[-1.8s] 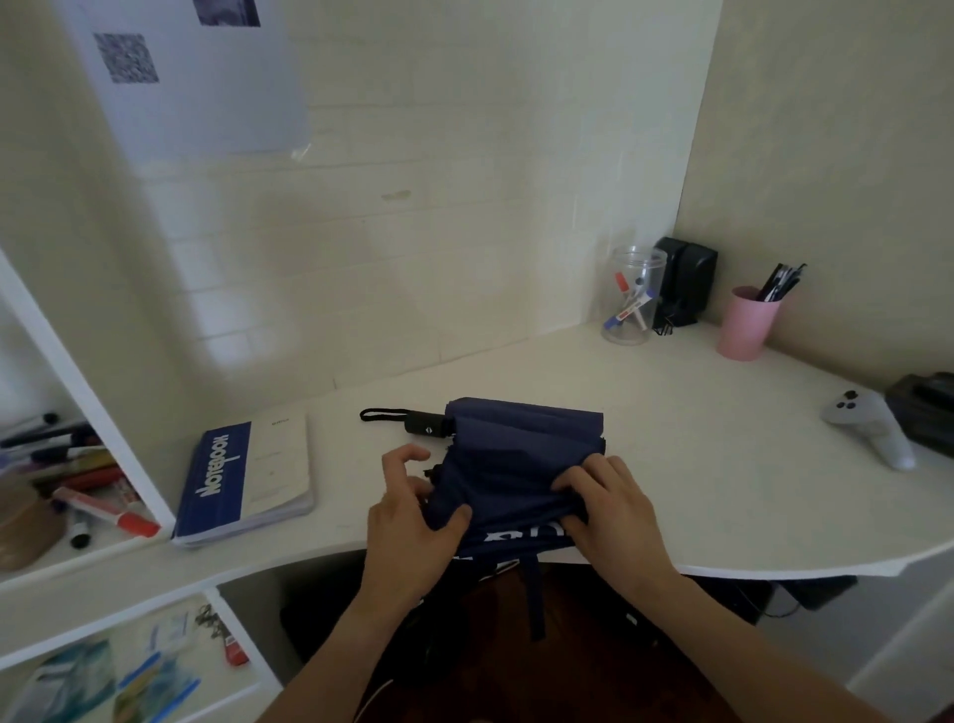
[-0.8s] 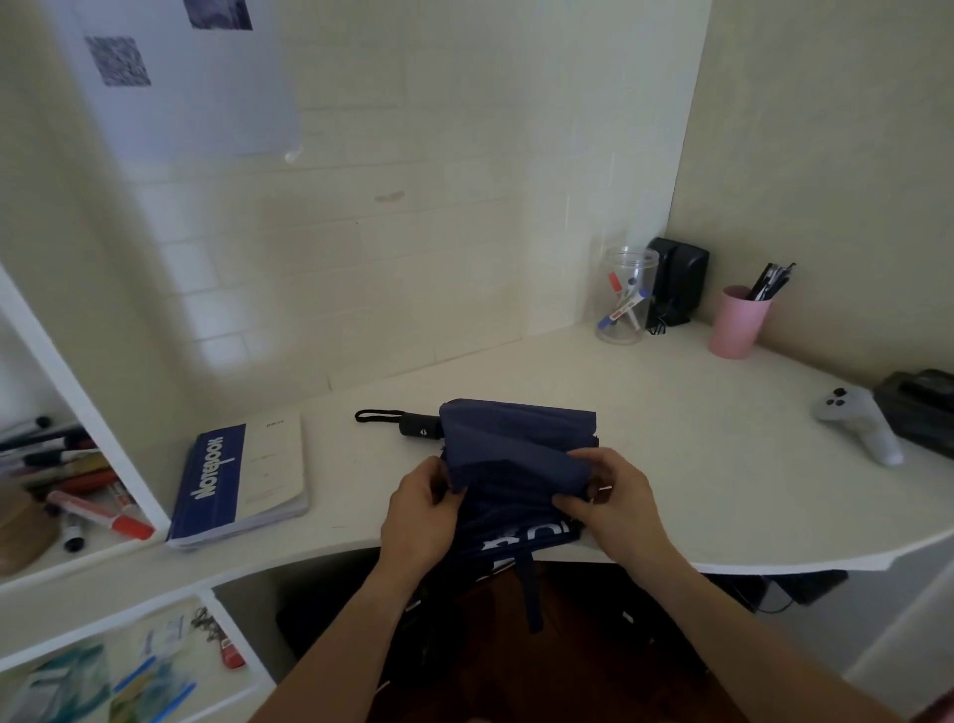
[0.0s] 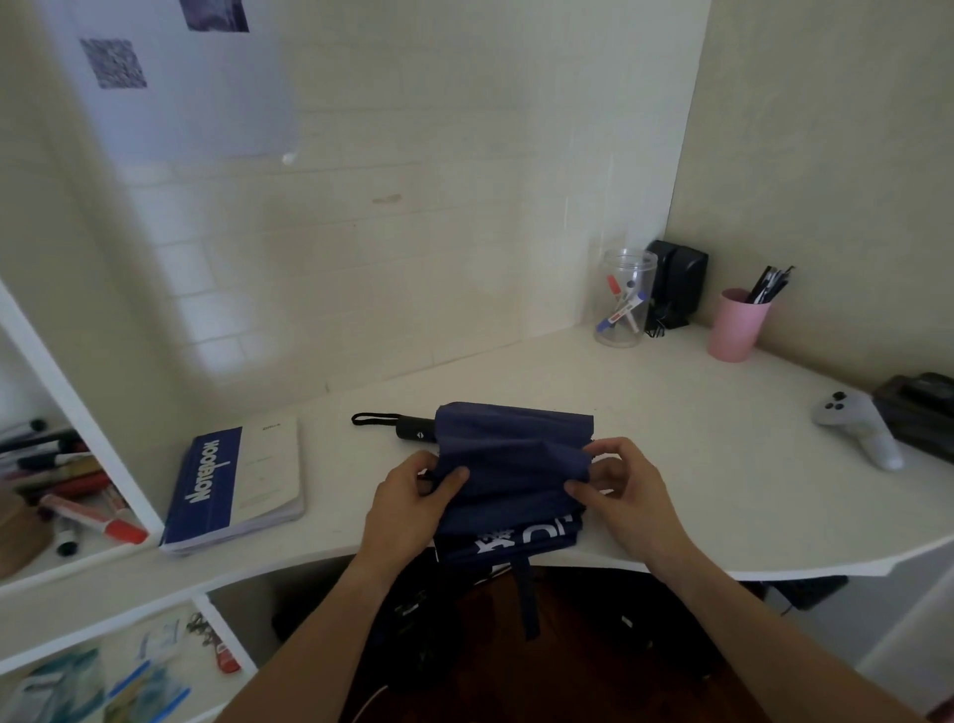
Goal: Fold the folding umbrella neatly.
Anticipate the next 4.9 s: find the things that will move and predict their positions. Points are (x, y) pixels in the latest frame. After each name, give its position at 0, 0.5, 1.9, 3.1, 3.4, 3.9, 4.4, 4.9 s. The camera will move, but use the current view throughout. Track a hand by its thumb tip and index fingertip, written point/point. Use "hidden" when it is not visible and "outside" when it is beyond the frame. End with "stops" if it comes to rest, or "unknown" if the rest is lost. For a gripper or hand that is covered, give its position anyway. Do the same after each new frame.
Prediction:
left hand: (468, 465)/(454, 468) (467, 501)/(433, 447) (462, 538)/(467, 538) (503, 525)/(515, 480) (507, 532)/(524, 485) (523, 541)/(559, 510) (528, 544)/(565, 516) (523, 545)/(562, 518)
right hand: (569, 488)/(584, 456) (563, 503)/(565, 468) (580, 510)/(562, 511) (542, 449)/(539, 447) (530, 458)/(526, 436) (533, 461)/(524, 423) (547, 455)/(532, 429) (552, 470)/(543, 433)

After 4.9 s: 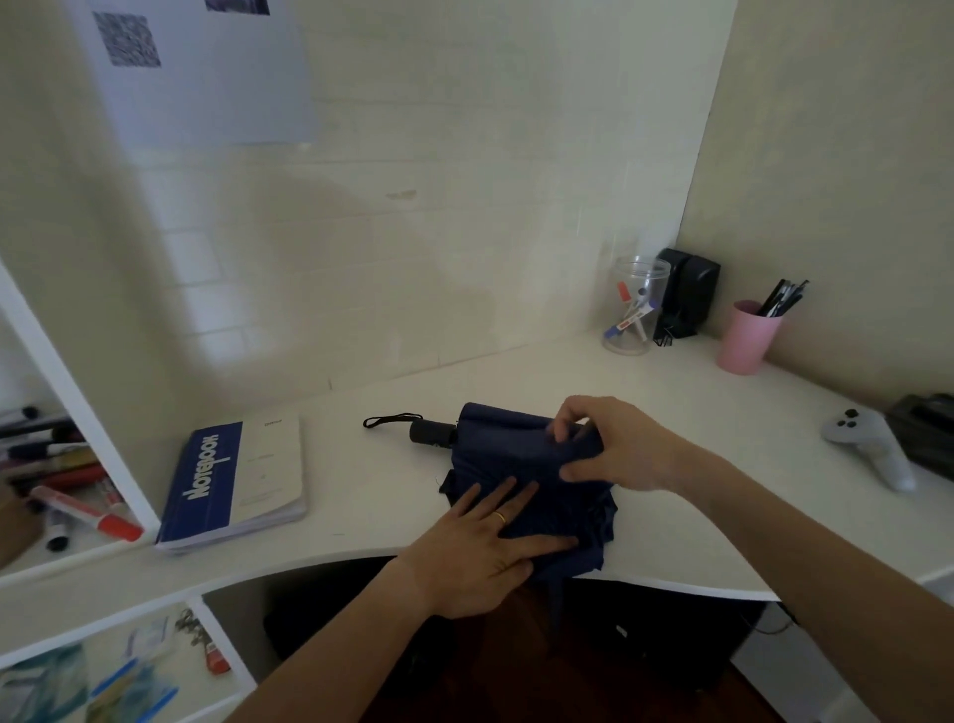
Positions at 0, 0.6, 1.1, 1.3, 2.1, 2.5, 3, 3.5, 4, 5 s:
navy blue folding umbrella: (522, 474) (526, 479) (531, 479) (530, 482) (532, 489) (530, 484) (531, 485) (529, 485) (531, 494) (532, 495)
left hand: (534, 556)/(575, 530) (481, 532)/(486, 490) (454, 526)/(469, 538) (465, 525)/(472, 546) (522, 562)/(547, 507) (522, 559)/(548, 506) (521, 558)/(546, 507) (519, 555)/(543, 505) (493, 480)/(449, 453) (489, 475)/(497, 467)
right hand: (567, 480)/(558, 441) (571, 543)/(543, 484) (593, 544)/(575, 529) (602, 545)/(585, 539) (561, 472)/(557, 457) (553, 422)/(552, 424) (565, 433)/(563, 423) (567, 470)/(563, 402) (590, 510)/(581, 455) (595, 516)/(596, 491)

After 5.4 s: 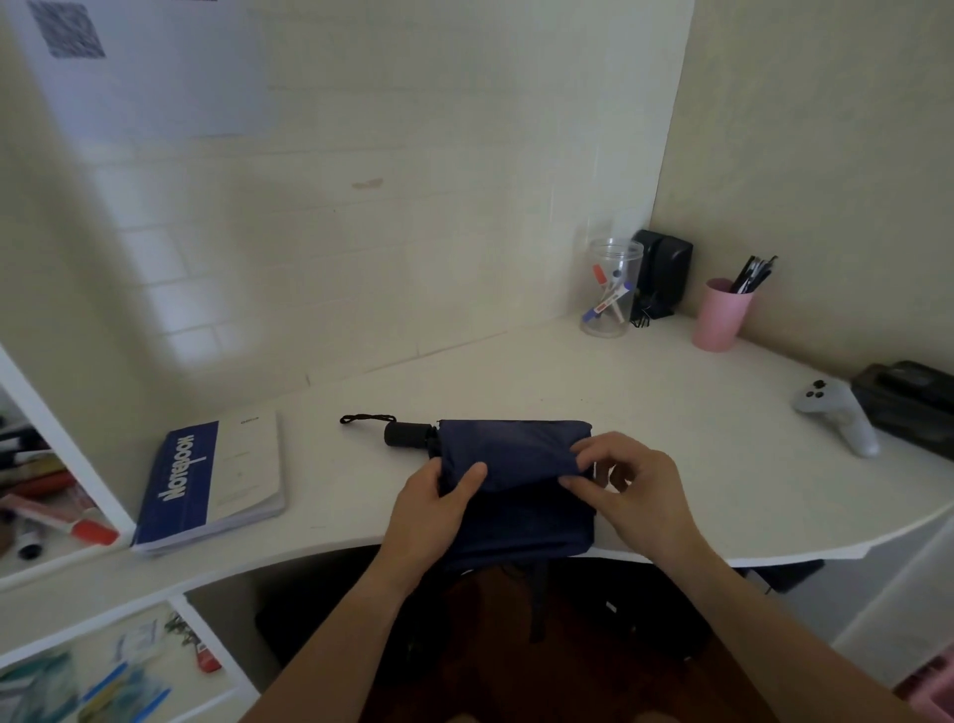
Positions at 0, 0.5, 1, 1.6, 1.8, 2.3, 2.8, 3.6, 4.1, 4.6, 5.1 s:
navy blue folding umbrella: (508, 479) (509, 484) (507, 486) (512, 489) (517, 491) (516, 494) (518, 501) (522, 497) (524, 475) stops
left hand: (482, 462)/(477, 466) (461, 451)/(473, 468) (454, 451)/(471, 466) (460, 473)/(423, 508) (455, 500)/(427, 520) (465, 496)/(430, 511) (476, 519)/(475, 497) (539, 540)/(541, 516) (548, 518)/(543, 492) (551, 525)/(543, 493) (549, 535)/(550, 494)
right hand: (565, 483)/(575, 474) (561, 463)/(574, 468) (556, 459)/(554, 470) (577, 472)/(570, 505) (578, 476)/(593, 517) (585, 495)/(601, 488) (569, 517)/(580, 515) (542, 410)/(548, 414) (563, 373)/(553, 382) (541, 425)/(541, 419) (549, 463)/(533, 411)

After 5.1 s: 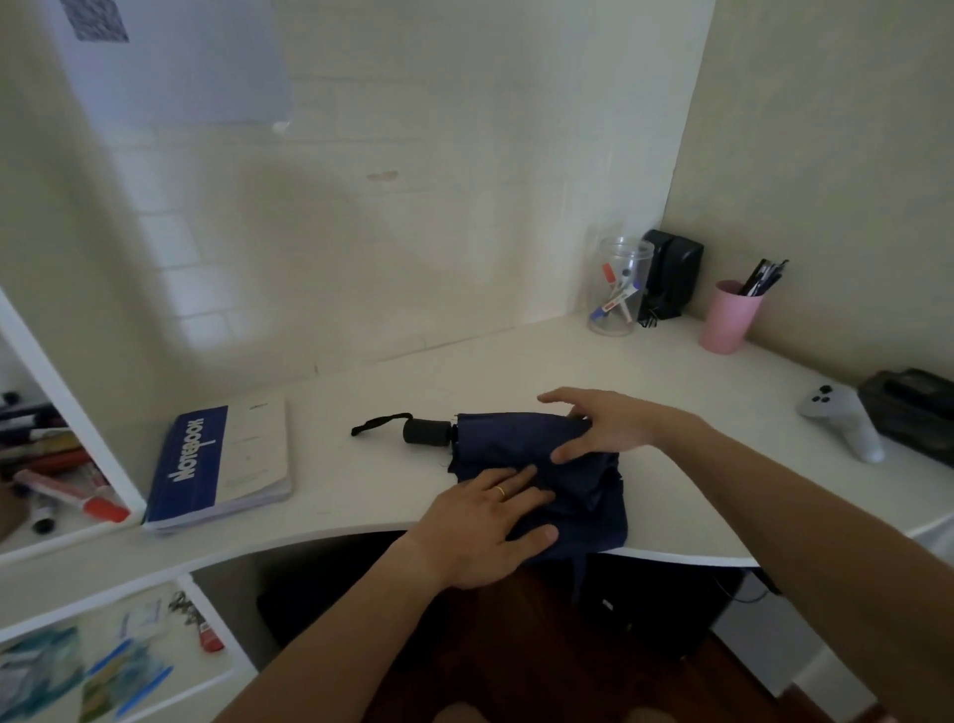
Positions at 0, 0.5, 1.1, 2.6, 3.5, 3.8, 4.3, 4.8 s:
navy blue folding umbrella: (529, 468) (528, 468) (535, 477) (538, 484) (553, 475) (554, 477) (561, 481) (560, 487)
left hand: (552, 528)/(554, 489) (552, 545)/(569, 498) (488, 448)/(470, 426) (499, 462)/(505, 433) (509, 479)/(519, 444) (529, 489)/(533, 456) (537, 495)/(544, 456) (566, 488)/(550, 461)
right hand: (554, 458)/(540, 406) (567, 493)/(558, 480) (593, 472)/(594, 477) (590, 467)/(590, 457) (607, 471)/(598, 446) (615, 480)/(606, 454) (625, 485)/(619, 472) (625, 509)/(619, 483)

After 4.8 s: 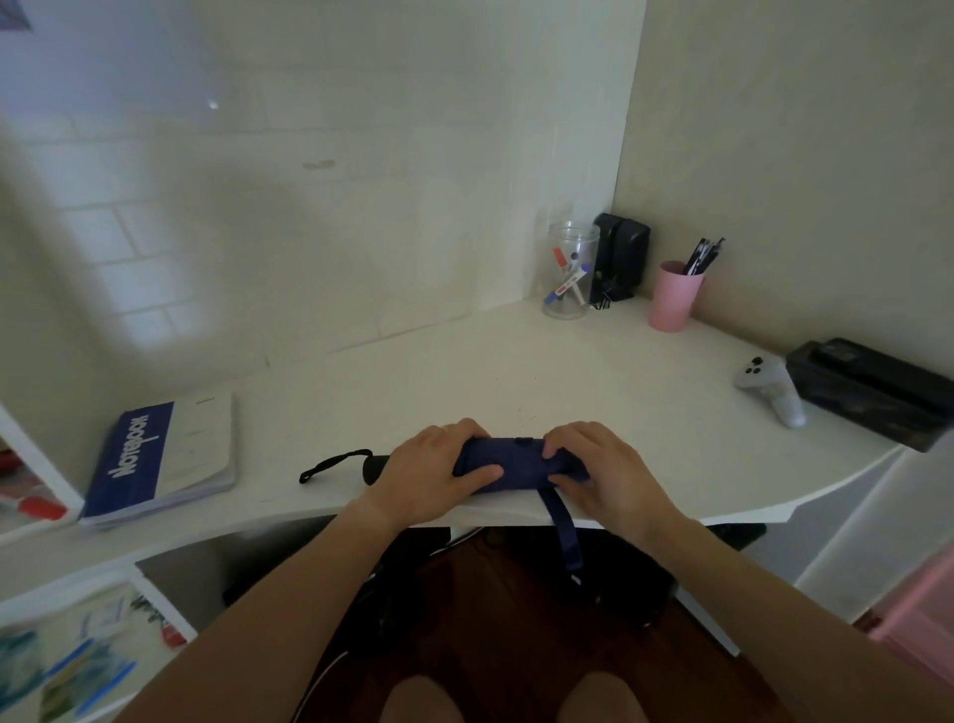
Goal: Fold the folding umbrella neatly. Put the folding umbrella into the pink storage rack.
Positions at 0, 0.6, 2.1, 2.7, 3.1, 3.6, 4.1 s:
navy blue folding umbrella: (495, 464) (508, 463) (501, 473) (527, 438) (510, 386) (584, 401) outside
left hand: (500, 464)/(487, 439) (510, 465)/(498, 432) (517, 490)/(508, 450) (532, 470)/(516, 456) (560, 370)/(557, 372) (588, 328)/(606, 347) outside/(915, 541)
right hand: (558, 481)/(550, 456) (544, 563)/(533, 538) (543, 439)/(531, 441) (561, 449)/(540, 417) (519, 500)/(553, 425) (657, 503)/(667, 465) outside

